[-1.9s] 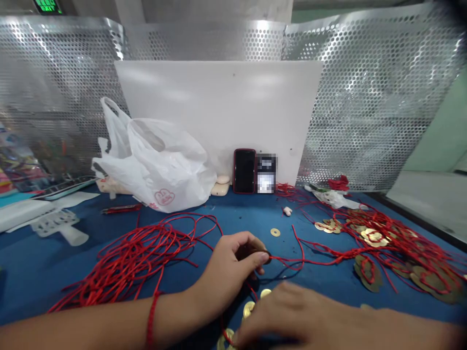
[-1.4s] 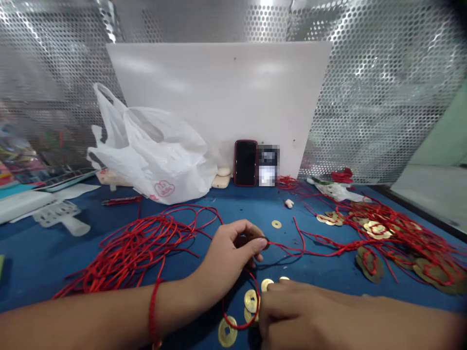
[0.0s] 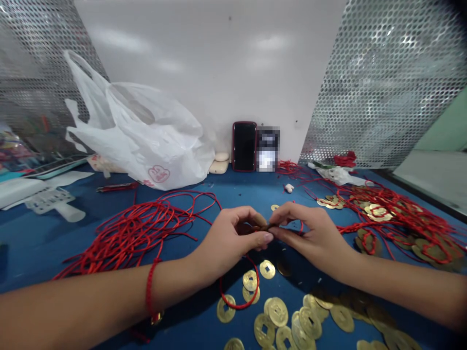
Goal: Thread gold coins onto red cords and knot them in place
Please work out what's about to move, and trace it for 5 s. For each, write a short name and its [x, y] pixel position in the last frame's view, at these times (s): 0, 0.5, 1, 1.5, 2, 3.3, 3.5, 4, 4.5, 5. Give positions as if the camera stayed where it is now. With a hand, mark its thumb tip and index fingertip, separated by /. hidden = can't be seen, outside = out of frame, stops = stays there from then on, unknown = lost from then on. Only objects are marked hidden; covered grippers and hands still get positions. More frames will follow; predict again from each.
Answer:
red cord with strung gold coins: [252, 229] [250, 222] [251, 217] [254, 220] [254, 221] [255, 226] [254, 229] [254, 219] [248, 213] [250, 215]
gold coin with square hole: [268, 227] [267, 222] [260, 214] [268, 220] [270, 223] [271, 228] [269, 233] [261, 217] [253, 208] [256, 211]
left hand: [276, 236]/[269, 232] [270, 224]/[261, 224] [263, 216]/[255, 217] [270, 222]/[260, 224] [272, 226]/[264, 227] [274, 233]/[264, 230] [277, 240]/[267, 235] [267, 222]/[256, 223] [259, 212]/[250, 215] [260, 215]/[253, 217]
right hand: [274, 228]/[271, 227] [278, 224]/[272, 218] [344, 141]/[328, 140] [285, 212]/[275, 213] [279, 222]/[271, 225] [277, 234]/[271, 236] [274, 236]/[273, 243] [313, 178]/[309, 184] [306, 177]/[312, 182] [276, 252]/[263, 252]

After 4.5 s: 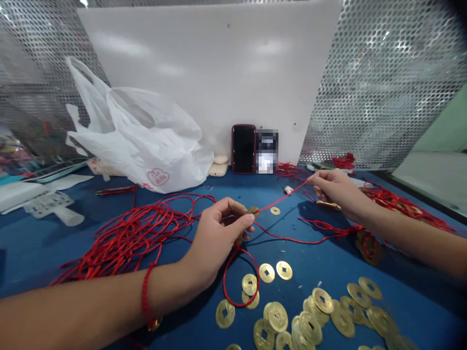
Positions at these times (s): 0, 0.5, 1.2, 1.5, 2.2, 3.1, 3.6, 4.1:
red cord with strung gold coins: [247, 216] [249, 218] [249, 216] [250, 219] [255, 227] stops
gold coin with square hole: [252, 211] [256, 214] [255, 212] [257, 215] [262, 225] stops
left hand: [258, 215]/[249, 218] [259, 218]/[252, 220] [257, 216]/[250, 217] [260, 219]/[254, 221] [267, 229]/[260, 230] [268, 227]/[260, 230] stops
right hand: [305, 179]/[312, 184] [276, 255]/[263, 255] [308, 180]/[294, 182] [335, 156]/[325, 166] [274, 242]/[290, 270] [276, 246]/[294, 275] [275, 245]/[291, 273] [273, 245]/[290, 273]

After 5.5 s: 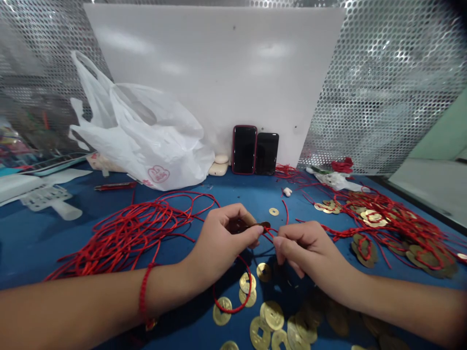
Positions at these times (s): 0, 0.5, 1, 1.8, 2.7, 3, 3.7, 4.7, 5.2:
red cord with strung gold coins: [254, 227] [254, 229] [253, 233] [256, 226] [253, 245] [254, 240] [253, 233] [258, 239] [259, 228]
gold coin with square hole: [265, 227] [268, 228] [267, 235] [264, 224] [267, 239] hidden hidden hidden hidden
left hand: [266, 229]/[257, 234] [269, 233]/[261, 237] [273, 241]/[262, 244] [265, 226]/[255, 229] [267, 217]/[267, 233] [281, 243]/[272, 238] [270, 232]/[267, 238] [274, 244]/[273, 249] [274, 237]/[271, 239]
right hand: [272, 240]/[283, 268] [271, 229]/[279, 225] [274, 235]/[272, 239] [323, 172]/[331, 178] [274, 236]/[279, 254] [276, 234]/[280, 253] [291, 223]/[294, 230] [283, 235]/[274, 240] [277, 232]/[269, 239]

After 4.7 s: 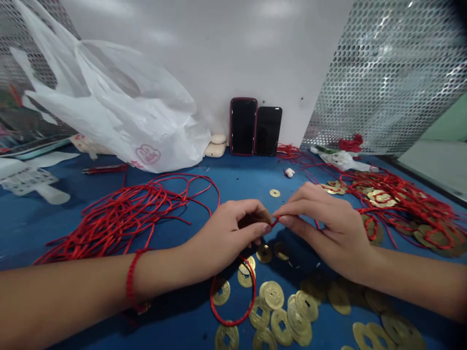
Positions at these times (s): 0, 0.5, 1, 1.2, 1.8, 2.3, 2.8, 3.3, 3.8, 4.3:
red cord with strung gold coins: [257, 221] [257, 210] [255, 209] [256, 211] [256, 209] [256, 208] [255, 208] [255, 209] [255, 211] [261, 202]
left hand: [274, 226]/[272, 231] [274, 219]/[270, 220] [270, 216]/[269, 218] [271, 217]/[268, 222] [272, 215]/[269, 220] [272, 215]/[270, 219] [273, 215]/[270, 218] [272, 215]/[272, 217] [268, 212]/[268, 219] [272, 209]/[274, 212]
right hand: [285, 216]/[274, 221] [278, 213]/[269, 221] [274, 216]/[269, 225] [273, 215]/[271, 221] [275, 216]/[271, 219] [274, 216]/[273, 222] [275, 215]/[272, 218] [274, 216]/[270, 219] [274, 214]/[271, 222] [272, 213]/[273, 228]

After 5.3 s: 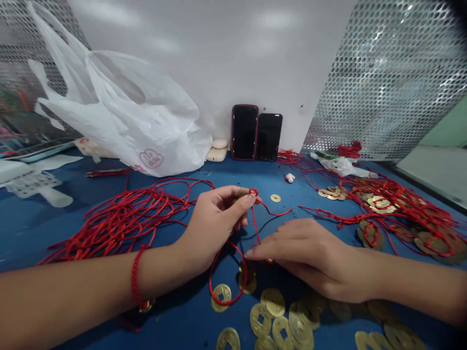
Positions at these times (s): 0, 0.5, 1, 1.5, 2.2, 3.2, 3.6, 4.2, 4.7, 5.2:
red cord with strung gold coins: [247, 202] [249, 205] [252, 217] [255, 233] [260, 224] [260, 223] [257, 216] [262, 220] [261, 219] [257, 221]
left hand: [257, 195]/[257, 199] [266, 208]/[264, 212] [266, 219]/[271, 222] [270, 236]/[272, 244] [276, 234]/[272, 237] [284, 234]/[271, 234] [277, 220]/[261, 229] [273, 225]/[277, 234] [270, 217]/[271, 235] [269, 204]/[269, 230]
right hand: [280, 262]/[247, 260] [279, 225]/[275, 246] [270, 235]/[270, 259] [270, 228]/[279, 240] [299, 184]/[301, 188] [272, 229]/[282, 248] [283, 216]/[295, 239] [287, 214]/[296, 239] [294, 204]/[303, 229] [301, 197]/[308, 225]

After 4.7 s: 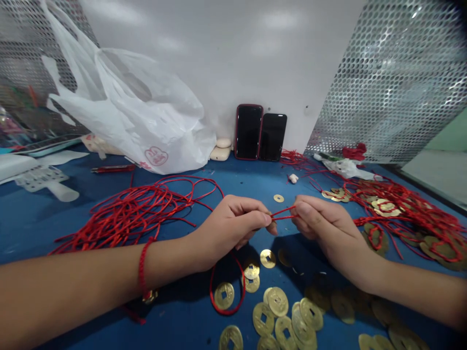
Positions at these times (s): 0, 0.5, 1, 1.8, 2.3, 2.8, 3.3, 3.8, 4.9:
red cord with strung gold coins: [266, 218] [262, 220] [263, 220] [272, 218] [282, 207] [277, 197] [271, 203] [272, 200] [274, 203]
left hand: [275, 217]/[275, 235] [274, 203]/[274, 229] [276, 208]/[272, 226] [276, 209]/[272, 232] [281, 213]/[275, 238] [272, 194]/[260, 221] [284, 214]/[277, 218] [284, 219]/[277, 231] [277, 207]/[278, 221]
right hand: [299, 204]/[307, 230] [307, 197]/[313, 225] [314, 193]/[318, 220] [283, 217]/[285, 236] [303, 190]/[302, 219] [307, 183]/[296, 205] [280, 208]/[277, 234] [282, 208]/[284, 235] [285, 196]/[284, 227]

